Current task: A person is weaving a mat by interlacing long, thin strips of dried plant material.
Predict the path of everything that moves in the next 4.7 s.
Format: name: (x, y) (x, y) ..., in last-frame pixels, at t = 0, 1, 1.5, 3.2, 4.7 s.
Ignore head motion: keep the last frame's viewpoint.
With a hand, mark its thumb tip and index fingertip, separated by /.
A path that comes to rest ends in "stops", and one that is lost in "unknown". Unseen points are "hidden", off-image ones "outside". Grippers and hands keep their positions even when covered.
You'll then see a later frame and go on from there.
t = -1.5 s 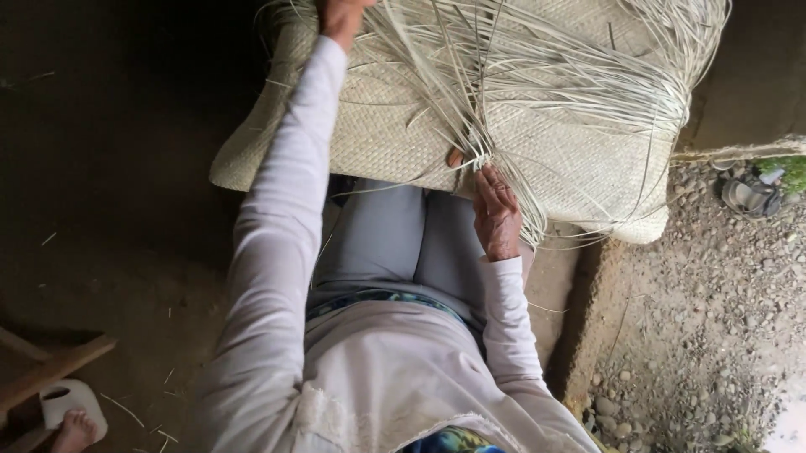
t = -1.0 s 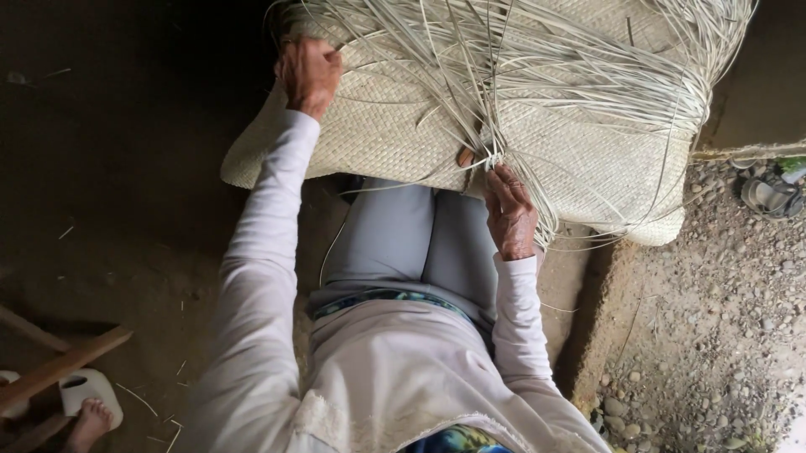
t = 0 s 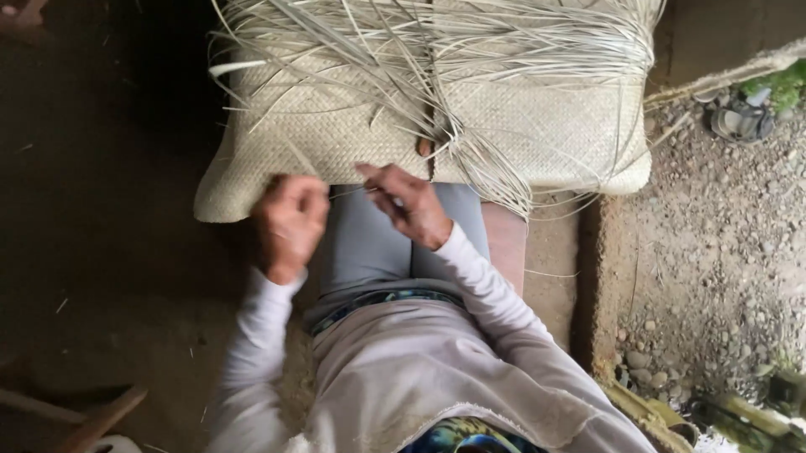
long thin dried strip: (271, 113) (306, 149) (290, 162) (442, 171) (397, 164)
left hand: (318, 187)/(320, 188) (375, 228)/(374, 223) (359, 216)/(360, 215) (255, 122)/(260, 126) (403, 186)/(402, 193)
right hand: (361, 193)/(357, 184) (383, 225)/(374, 219) (387, 217)/(379, 232) (719, 204)/(726, 199) (402, 229)/(405, 226)

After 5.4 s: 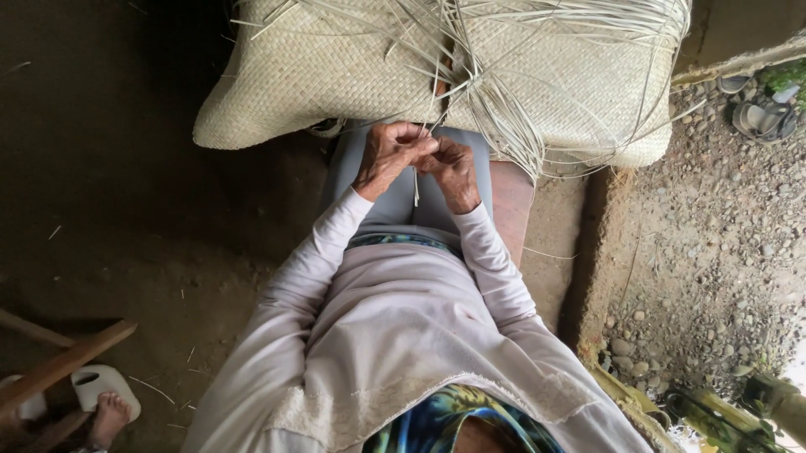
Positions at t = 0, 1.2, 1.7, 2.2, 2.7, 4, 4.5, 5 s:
long thin dried strip: (436, 88) (436, 85) (438, 133) (511, 44) (478, 114) (377, 55) (403, 34) (406, 35)
left hand: (440, 142)/(433, 138) (428, 157)/(415, 159) (288, 99)/(284, 97) (343, 68)/(311, 15) (464, 133)/(462, 131) (231, 12)/(208, 21) (465, 70)/(448, 91) (454, 71)/(460, 74)
right hand: (410, 156)/(422, 160) (433, 138)/(432, 152) (642, 165)/(624, 181) (520, 135)/(526, 148) (471, 124)/(470, 128) (551, 108)/(551, 114) (492, 64)/(493, 66) (488, 61)/(490, 65)

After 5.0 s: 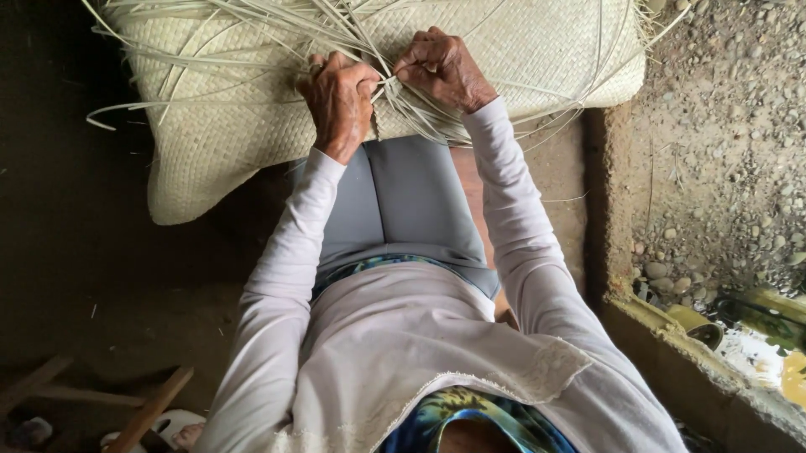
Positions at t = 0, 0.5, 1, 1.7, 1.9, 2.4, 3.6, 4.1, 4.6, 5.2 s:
partly woven bunch of dried strips: (389, 84) (396, 87) (387, 93) (373, 86) (379, 87) (391, 101) (392, 101) (379, 96) (377, 88) (387, 91)
left hand: (368, 83)/(374, 86) (382, 90)/(382, 101) (376, 97)/(377, 106) (378, 101)/(378, 111) (380, 99)/(381, 103) (379, 98)/(383, 95) (384, 103)/(384, 105) (385, 99)/(377, 112) (380, 105)/(380, 114) (383, 98)/(386, 110)
right hand: (392, 71)/(395, 75) (394, 72)/(396, 77) (507, 11)/outside (372, 91)/(376, 83) (383, 99)/(386, 93) (390, 116)/(398, 113) (396, 116)/(404, 115) (379, 83)/(388, 98) (377, 82)/(388, 84) (388, 113)/(390, 108)

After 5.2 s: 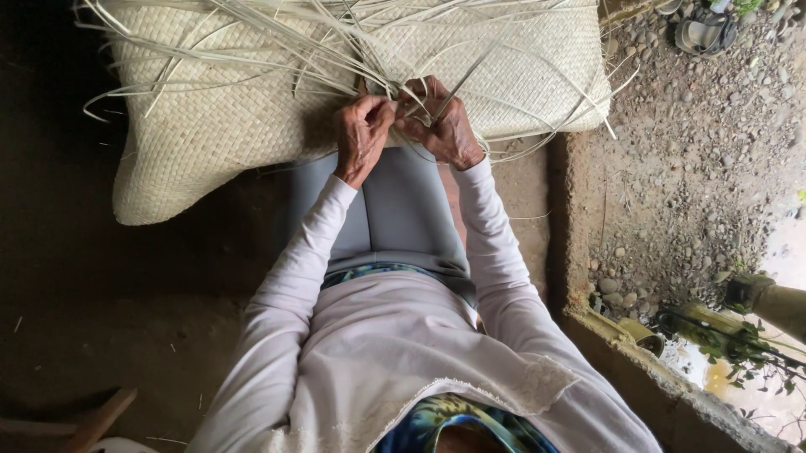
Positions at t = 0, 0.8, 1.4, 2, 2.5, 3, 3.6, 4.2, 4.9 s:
partly woven bunch of dried strips: (395, 97) (394, 103) (394, 99) (400, 121) (387, 103) (384, 108) (385, 109) (374, 107) (372, 97)
left hand: (386, 105)/(388, 116) (387, 100)/(379, 117) (385, 107)/(366, 125) (386, 102)/(383, 112) (377, 103)/(378, 111) (383, 104)/(384, 93) (80, 23)/(106, 25) (57, 16)/(67, 21) (85, 35)/(88, 16)
right hand: (396, 118)/(397, 113) (403, 108)/(411, 118) (403, 93)/(409, 81) (402, 136)/(407, 129) (617, 48)/(690, 12) (380, 156)/(379, 131) (407, 125)/(390, 116) (385, 148)/(387, 103) (411, 129)/(412, 102)

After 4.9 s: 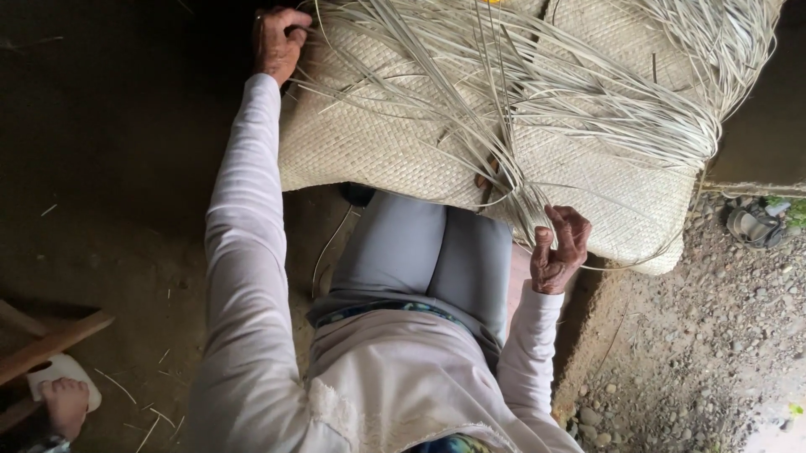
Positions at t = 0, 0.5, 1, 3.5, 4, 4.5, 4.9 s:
left hand: (301, 33)/(312, 21) (289, 44)/(287, 50) (329, 14)/(326, 11) unknown
right hand: (542, 228)/(548, 206) (538, 229)/(541, 211) (541, 230)/(541, 215) (526, 221)/(526, 217) (529, 223)/(527, 219) (522, 232)/(508, 225) (469, 219)/(460, 227)

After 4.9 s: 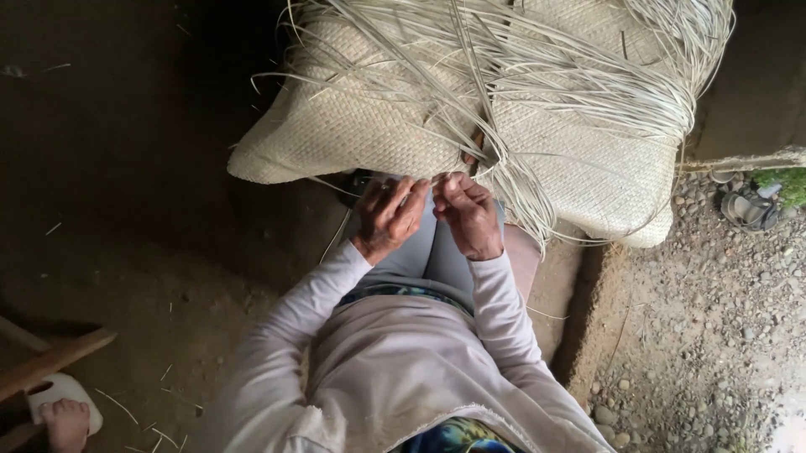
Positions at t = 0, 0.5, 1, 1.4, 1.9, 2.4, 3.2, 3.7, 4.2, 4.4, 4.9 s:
long thin dried strip: (365, 194) (370, 211) (351, 207) (362, 244) (353, 220) (353, 229) (365, 210) (372, 211) (314, 151) (385, 181) hidden
left hand: (420, 186)/(429, 180) (307, 211)/(296, 200) (356, 210)/(368, 211) (232, 143)/(248, 140) (175, 101)/(197, 94) (159, 80)/(184, 76) (164, 89)/(161, 89) (151, 82)/(163, 87) unknown
right hand: (448, 181)/(441, 191) (452, 175)/(443, 180) (355, 276)/(364, 279) (475, 316)/(474, 311) (510, 307)/(516, 304) (517, 318)/(516, 318) (543, 310)/(545, 313) (559, 311)/(562, 318) (540, 266)/(539, 267) (528, 237)/(533, 237) (517, 193)/(520, 191)

